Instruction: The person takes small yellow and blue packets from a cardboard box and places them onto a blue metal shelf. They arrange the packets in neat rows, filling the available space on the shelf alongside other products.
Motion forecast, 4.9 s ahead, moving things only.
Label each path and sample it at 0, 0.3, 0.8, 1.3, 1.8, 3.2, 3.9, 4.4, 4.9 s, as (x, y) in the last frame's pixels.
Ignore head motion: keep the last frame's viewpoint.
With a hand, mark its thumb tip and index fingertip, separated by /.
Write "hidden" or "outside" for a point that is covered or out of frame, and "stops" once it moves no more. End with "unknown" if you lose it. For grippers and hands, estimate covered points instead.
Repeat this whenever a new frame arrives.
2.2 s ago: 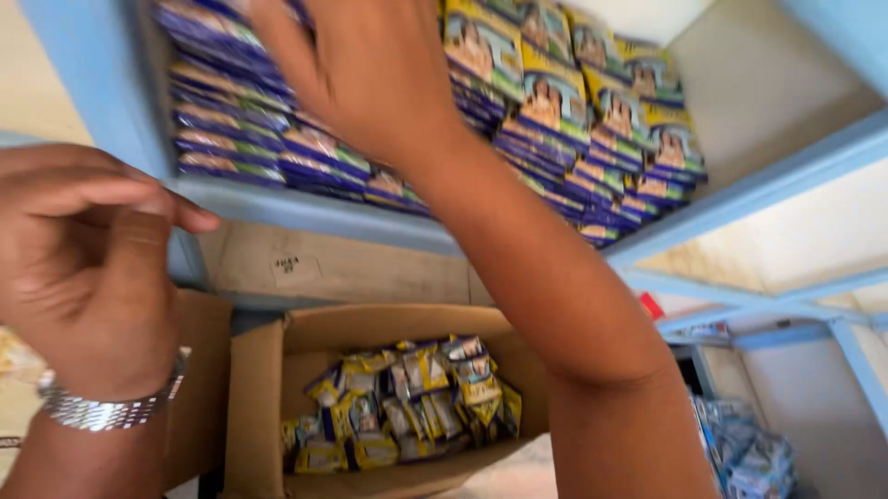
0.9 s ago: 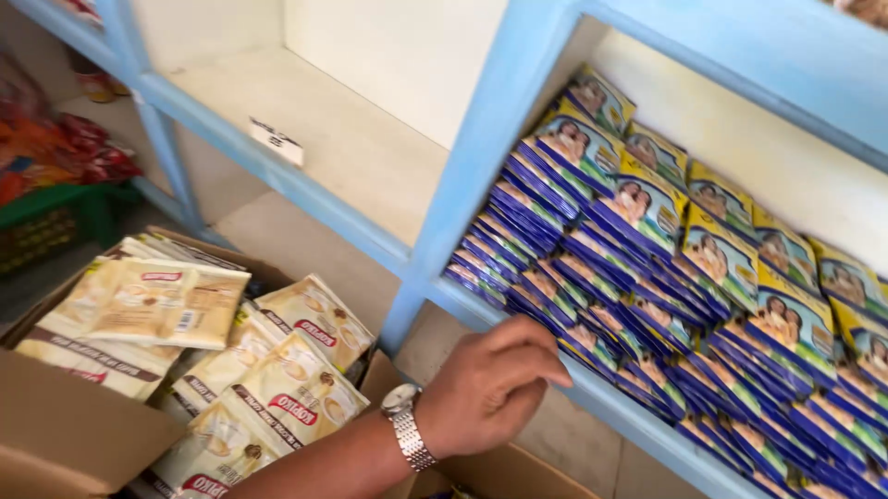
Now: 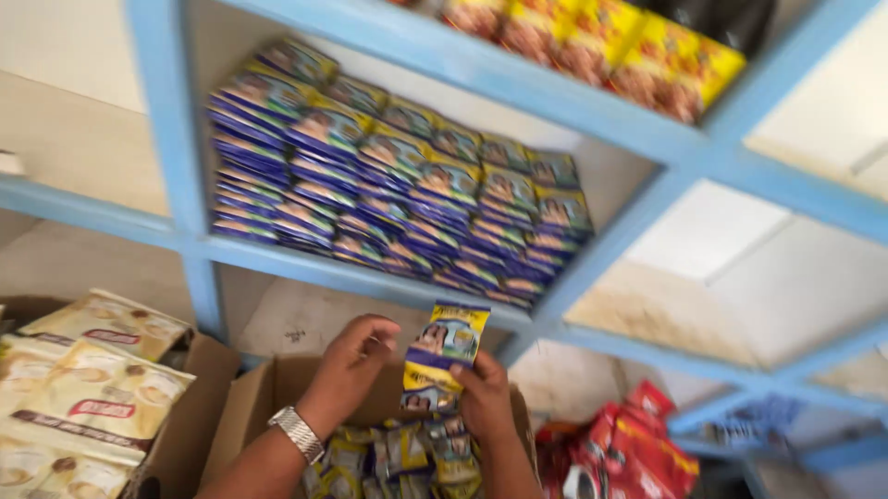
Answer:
yellow and blue Birch Tree twin packet: (441, 360) (430, 380) (432, 393) (420, 401) (423, 414) (443, 405) (478, 396) (479, 409) (472, 408)
left hand: (388, 355)/(394, 342) (415, 368)/(420, 339) (428, 383)/(429, 366) (418, 372)/(420, 374) (417, 373)/(419, 377) (440, 411)/(453, 366) (447, 452)/(467, 406) (442, 445)/(445, 437) (442, 448)/(440, 443)
right hand: (450, 373)/(446, 352) (446, 408)/(435, 380) (447, 378)/(441, 366) (445, 383)/(431, 376) (459, 381)/(432, 383) (457, 383)/(420, 373) (524, 361)/(476, 343) (545, 367)/(500, 345) (522, 380)/(478, 360)

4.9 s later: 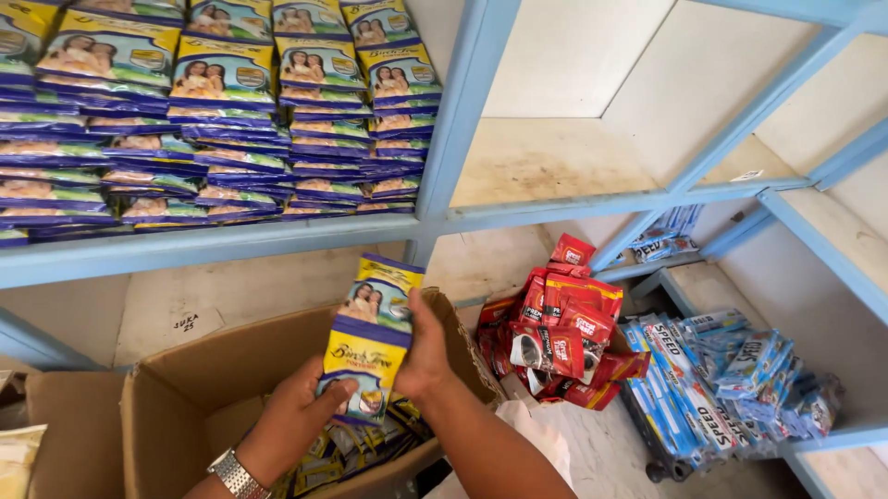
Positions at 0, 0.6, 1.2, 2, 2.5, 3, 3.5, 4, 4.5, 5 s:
yellow and blue Birch Tree twin packet: (372, 337) (363, 330) (371, 315) (424, 271) (375, 319) (388, 321) (359, 288) (174, 177) outside outside
left hand: (353, 388)/(354, 381) (362, 405)/(370, 384) (320, 359)/(305, 311) (342, 421)/(358, 368) (344, 388)/(342, 383) (353, 380)/(356, 374) (325, 343)/(320, 305) (111, 261)/(100, 223) outside outside
right hand: (414, 289)/(362, 285) (395, 291)/(341, 295) (404, 280)/(353, 280) (467, 251)/(425, 230) (415, 276)/(383, 269) (427, 270)/(400, 267) (383, 271)/(377, 255) (223, 133)/(230, 137) outside outside

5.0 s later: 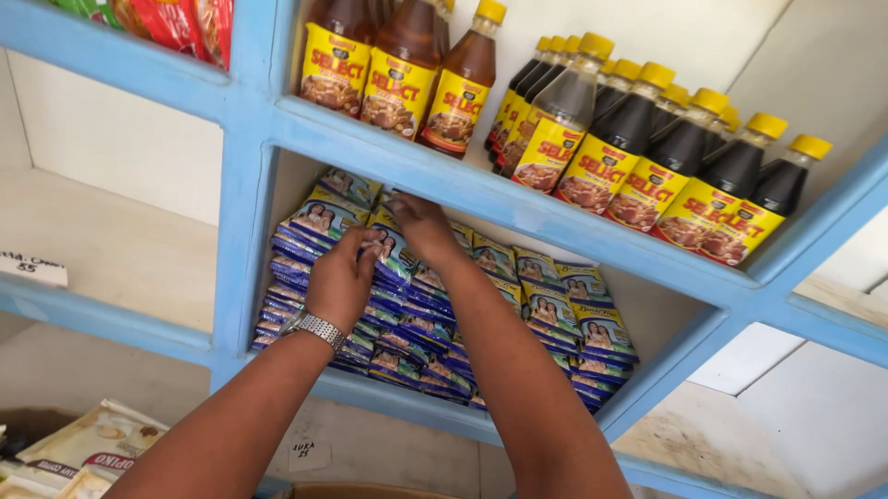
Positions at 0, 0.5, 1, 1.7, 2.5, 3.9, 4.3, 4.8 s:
yellow and blue Birch Tree twin packet: (390, 238) (393, 226) (404, 238) hidden hidden hidden hidden (463, 267)
yellow and blue Birch Tree twin packet: hidden hidden hidden hidden hidden hidden outside (505, 488)
left hand: (376, 248)/(373, 235) (345, 305)/(349, 297) (326, 319)/(331, 310) (279, 322)/(279, 318) (378, 345)/(382, 337) (428, 386)/(438, 364) (449, 420)/(459, 405) (464, 493)/(471, 471)
right hand: (400, 206)/(404, 201) (367, 215)/(376, 205) (396, 202)/(392, 203) outside outside outside outside/(399, 492) (523, 469)/(511, 457)

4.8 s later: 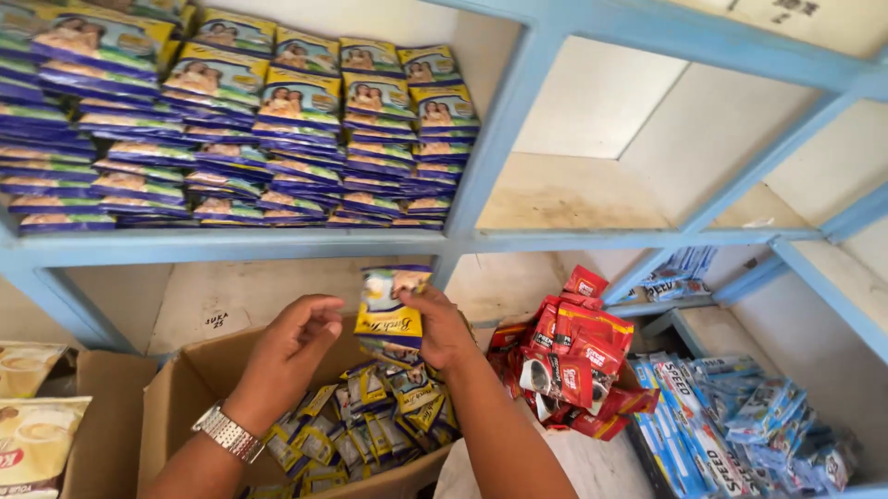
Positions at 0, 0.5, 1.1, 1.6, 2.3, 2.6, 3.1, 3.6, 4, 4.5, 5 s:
yellow and blue Birch Tree twin packet: (393, 312) (379, 348) (328, 330) (329, 299) (378, 347) (351, 363) (352, 382) (358, 400) (362, 402) (363, 384) (392, 380)
left hand: (337, 330)/(343, 310) (355, 346)/(336, 299) (302, 325)/(287, 315) (284, 318)/(266, 303) (314, 356)/(315, 330) (331, 359)/(342, 351) (339, 365)/(345, 356) (340, 361)/(343, 375) (341, 363)/(344, 374) (317, 337)/(326, 347) (405, 368)/(412, 317)
right hand: (405, 290)/(395, 284) (395, 316)/(384, 307) (369, 373)/(355, 355) (417, 291)/(393, 294) (395, 325)/(388, 321) (370, 346)/(365, 335) (360, 365)/(356, 351) (378, 348)/(364, 359) (368, 363)/(362, 358) (403, 337)/(366, 334) (425, 329)/(387, 324)

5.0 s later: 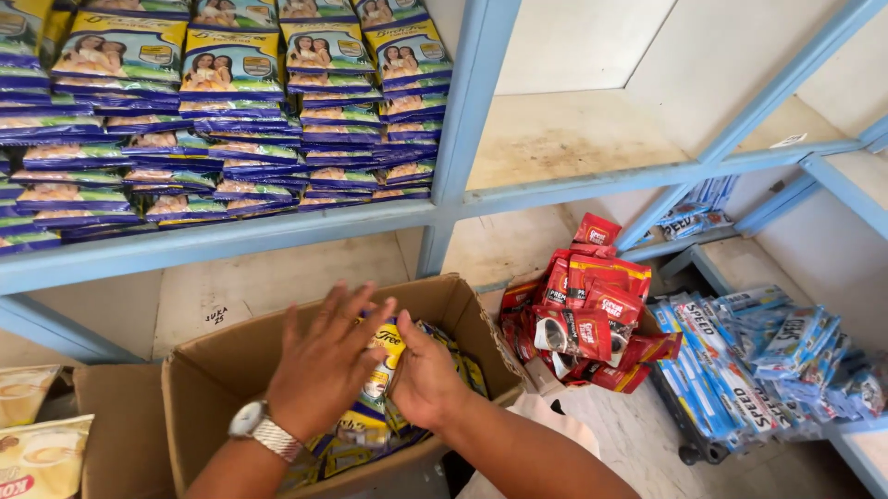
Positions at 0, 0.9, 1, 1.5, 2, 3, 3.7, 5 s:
yellow and blue Birch Tree twin packet: (375, 371) (370, 331) (367, 336) (358, 356) (344, 349) (286, 362) (305, 365) (384, 304)
left hand: (386, 358)/(389, 302) (350, 343)/(355, 334) (354, 350)/(359, 335) (347, 350)/(350, 341) (321, 331)/(339, 326) (229, 308)/(243, 307) (258, 320)/(273, 315) (327, 335)/(330, 284)
right hand: (408, 312)/(367, 309) (379, 344)/(372, 327) (379, 351)/(370, 332) (380, 371)/(365, 345) (369, 369)/(350, 337) (338, 428)/(336, 419) (372, 439)/(359, 420) (420, 297)/(369, 290)

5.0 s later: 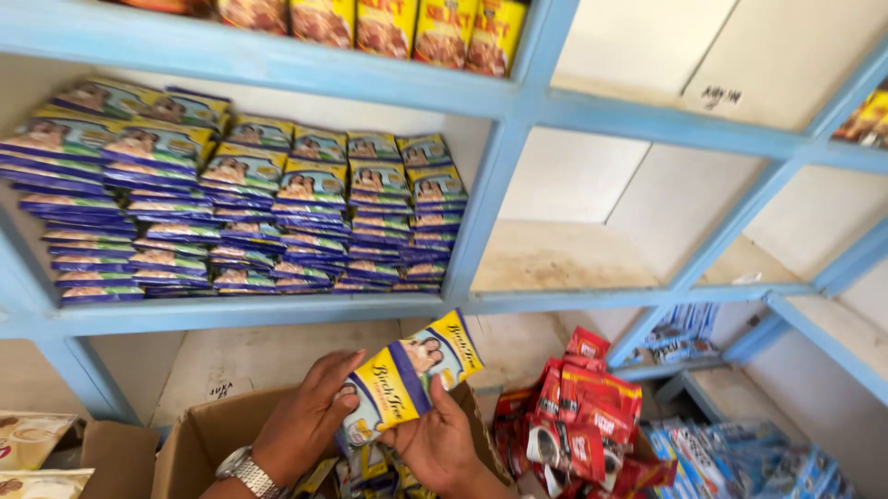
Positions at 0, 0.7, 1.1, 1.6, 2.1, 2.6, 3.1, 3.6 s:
yellow and blue Birch Tree twin packet: (405, 378) (401, 369) (388, 364) (354, 299) (279, 180) (249, 148) (228, 143) (234, 118)
left hand: (355, 398)/(364, 354) (346, 407)/(351, 405) (332, 407)/(337, 404) (285, 349)/(287, 327) (228, 216)/(237, 205) (213, 208)/(213, 192) (172, 240)/(177, 230) (100, 224)/(97, 214)
right hand: (438, 375)/(394, 364) (432, 361)/(425, 357) (423, 358)/(417, 355) (389, 296)/(388, 292) (320, 161)/(321, 160) (253, 166)/(243, 143) (238, 171)/(224, 151) (142, 132)/(149, 116)

